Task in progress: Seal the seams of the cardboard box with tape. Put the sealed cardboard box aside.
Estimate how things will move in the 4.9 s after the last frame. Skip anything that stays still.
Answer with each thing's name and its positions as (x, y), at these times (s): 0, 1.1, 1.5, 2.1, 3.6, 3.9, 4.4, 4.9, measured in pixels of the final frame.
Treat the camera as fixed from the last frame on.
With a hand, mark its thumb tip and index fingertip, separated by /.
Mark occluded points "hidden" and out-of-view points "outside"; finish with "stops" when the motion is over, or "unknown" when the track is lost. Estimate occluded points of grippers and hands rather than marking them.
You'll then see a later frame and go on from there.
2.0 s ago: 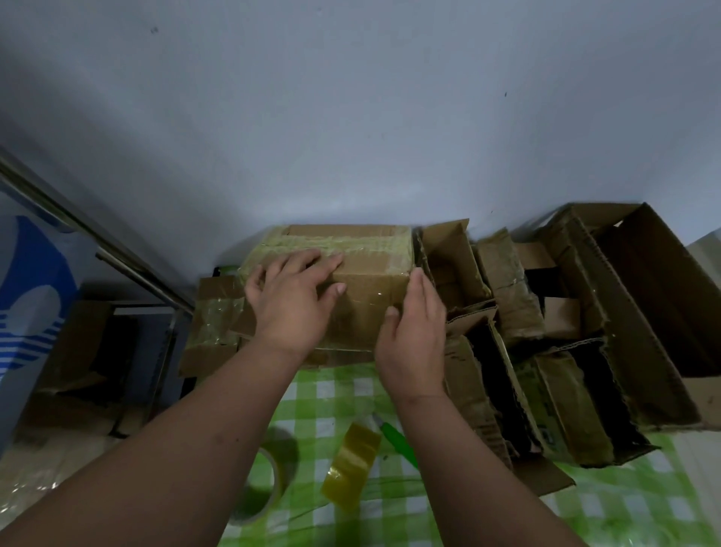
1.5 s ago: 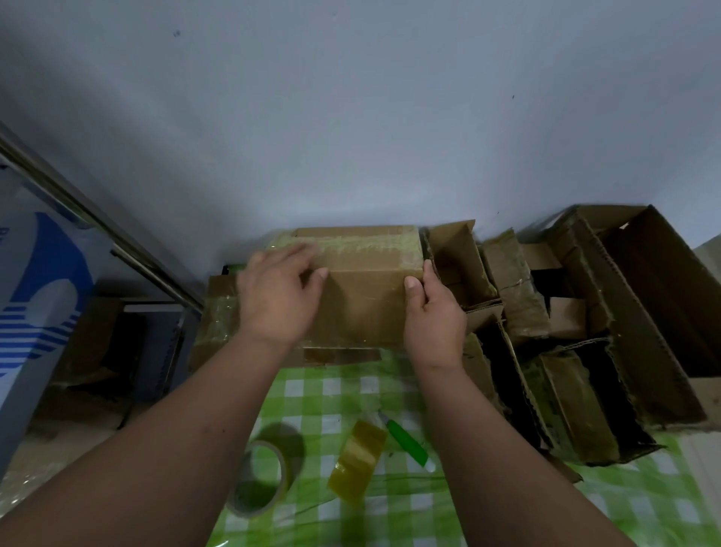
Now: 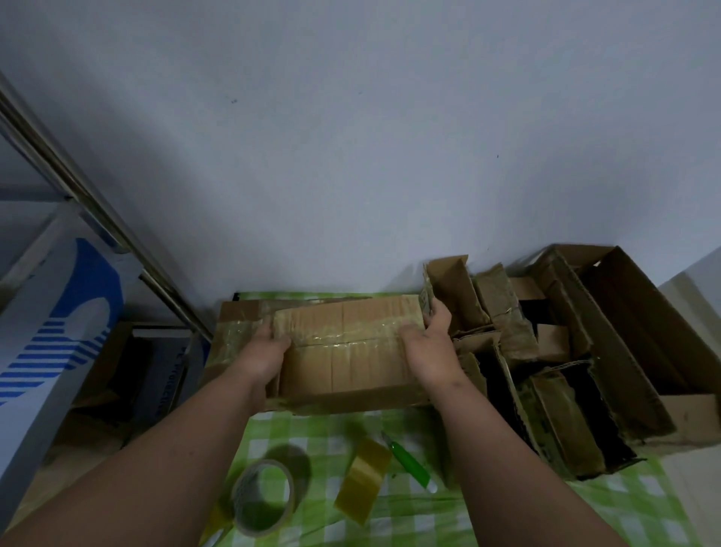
taped cardboard box with blue-white shipping label: (349, 352) (355, 368) (354, 374) (353, 374) (353, 311) (347, 323) (347, 325) (356, 336)
left hand: (286, 332)/(278, 316) (277, 312)/(278, 326) (275, 313)/(282, 331) (273, 308)/(274, 329) (268, 276)/(280, 278) (249, 305)/(273, 279) (249, 324)/(259, 310) (270, 314)/(264, 324)
right hand: (405, 323)/(426, 299) (422, 312)/(419, 308) (424, 317)/(415, 312) (423, 318)/(441, 301) (455, 290)/(419, 307) (445, 329)/(419, 330) (424, 346)/(461, 315) (425, 323)/(454, 301)

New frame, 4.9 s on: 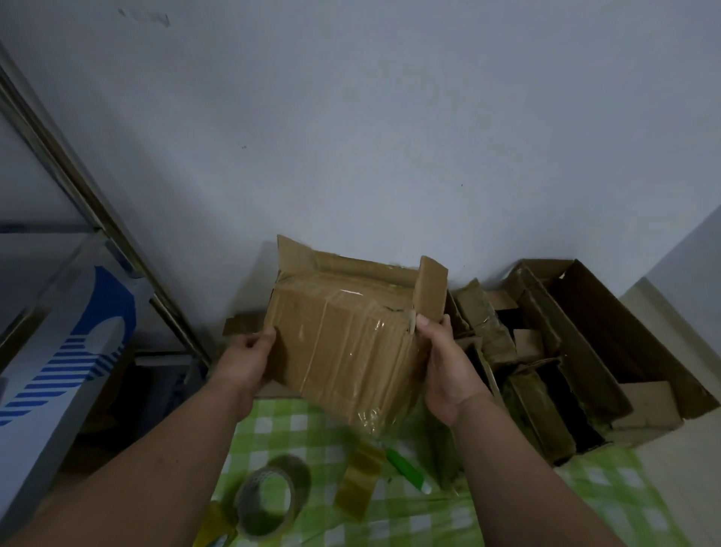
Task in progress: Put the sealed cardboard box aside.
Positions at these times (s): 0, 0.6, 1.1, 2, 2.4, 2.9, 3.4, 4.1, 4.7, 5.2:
taped cardboard box with blue-white shipping label: (349, 341) (344, 326) (411, 275) (705, 528) outside outside (629, 515) (640, 532) (568, 472) (568, 472)
left hand: (273, 325)/(266, 336) (242, 273)/(281, 307) (314, 253)/(335, 253) (632, 392)/(640, 426) (676, 521)/outside (616, 466)/(643, 527) (609, 476)/(596, 484) (648, 497)/(568, 424) (588, 433)/(533, 364) (353, 406)/(335, 355)
right hand: (408, 321)/(434, 307) (439, 300)/(429, 303) (545, 302)/(503, 292) outside outside outside outside outside (718, 469)/outside (402, 417)/(414, 370)

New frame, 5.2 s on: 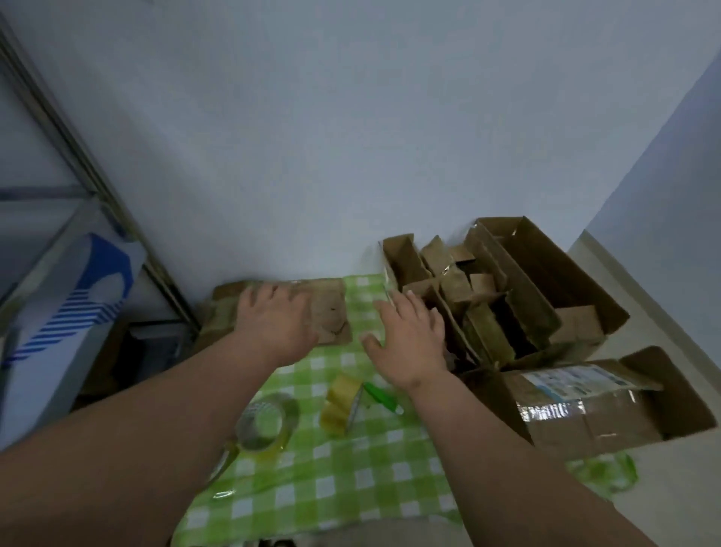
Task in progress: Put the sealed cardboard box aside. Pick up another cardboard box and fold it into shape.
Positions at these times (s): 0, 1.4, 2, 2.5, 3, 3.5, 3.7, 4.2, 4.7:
worn cardboard box with small white label: (282, 312) (279, 292) (269, 283) (272, 309) stops
left hand: (324, 326)/(308, 290) (230, 312)/(220, 294) (205, 270)/(204, 283) (206, 313)/(208, 309) (215, 307)/(214, 291) (230, 297)/(222, 299) (240, 300)/(232, 311) (236, 298)/(231, 283) (241, 311)/(232, 272)
right hand: (364, 331)/(374, 297) (321, 294)/(338, 290) (332, 271)/(330, 270) (326, 291)/(331, 286) (311, 298)/(324, 281) (302, 291)/(317, 284) (302, 286)/(312, 292) (313, 293)/(307, 293) (304, 288)/(305, 292)

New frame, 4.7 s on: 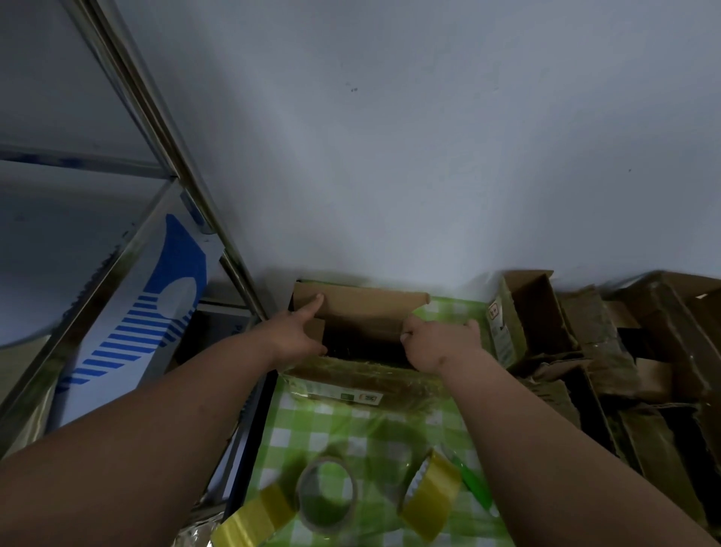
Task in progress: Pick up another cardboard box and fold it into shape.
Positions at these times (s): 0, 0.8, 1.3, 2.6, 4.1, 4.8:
left hand: (328, 349)/(322, 290) (328, 357)/(321, 291) (331, 360)/(318, 290) (326, 349)/(311, 329) (350, 393)/(320, 317) (344, 385)/(321, 321)
right hand: (410, 333)/(406, 332) (426, 313)/(437, 308) (431, 330)/(435, 312) (425, 353)/(430, 320) (376, 383)/(412, 318) (378, 394)/(409, 322)

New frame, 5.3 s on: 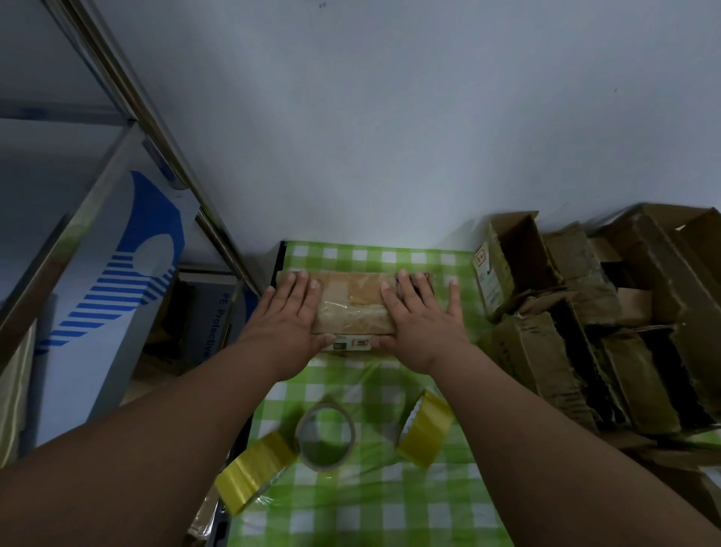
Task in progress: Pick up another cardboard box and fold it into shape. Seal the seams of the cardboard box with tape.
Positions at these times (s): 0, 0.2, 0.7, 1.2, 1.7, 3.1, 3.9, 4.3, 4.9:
yellow packing tape roll: (426, 429) (426, 429) (426, 429) (431, 415) (411, 364) (422, 274) (388, 276) (382, 285) (368, 283)
left hand: (332, 330)/(313, 277) (328, 329)/(316, 283) (329, 327)/(316, 279) (327, 320)/(313, 272) (364, 285)/(374, 290) (279, 191)/(290, 200) (258, 253)/(267, 261) (256, 273)/(264, 280) (248, 290)/(256, 297)
right hand: (368, 332)/(385, 277) (367, 335)/(384, 280) (450, 349)/(471, 338) (430, 397)/(434, 383) (439, 358)/(415, 318) (397, 236)/(441, 254) (372, 239)/(390, 255) (371, 249)/(390, 267) (365, 238)/(379, 266)

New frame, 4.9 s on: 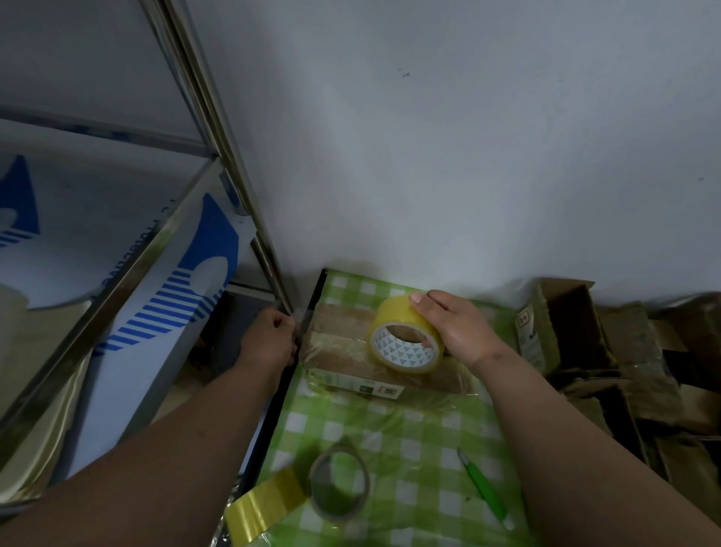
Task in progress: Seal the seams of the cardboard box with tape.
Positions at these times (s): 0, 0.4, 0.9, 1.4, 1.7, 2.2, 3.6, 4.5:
yellow packing tape roll: (407, 336) (405, 335) (404, 338) (403, 338) (404, 336) (415, 329) (518, 375) (512, 393)
left hand: (287, 320)/(293, 328) (290, 322)/(296, 333) (305, 334)/(309, 334) (321, 318)/(306, 336) (367, 357)/(352, 294) (386, 383)/(355, 297) (394, 385)/(376, 307) (444, 406)/(431, 310)
right hand: (410, 291)/(420, 320) (406, 293)/(424, 322) (404, 296)/(418, 326) (408, 293)/(405, 318) (411, 287)/(407, 320) (407, 310)/(420, 316) (486, 336)/(497, 341) (477, 357)/(497, 369)

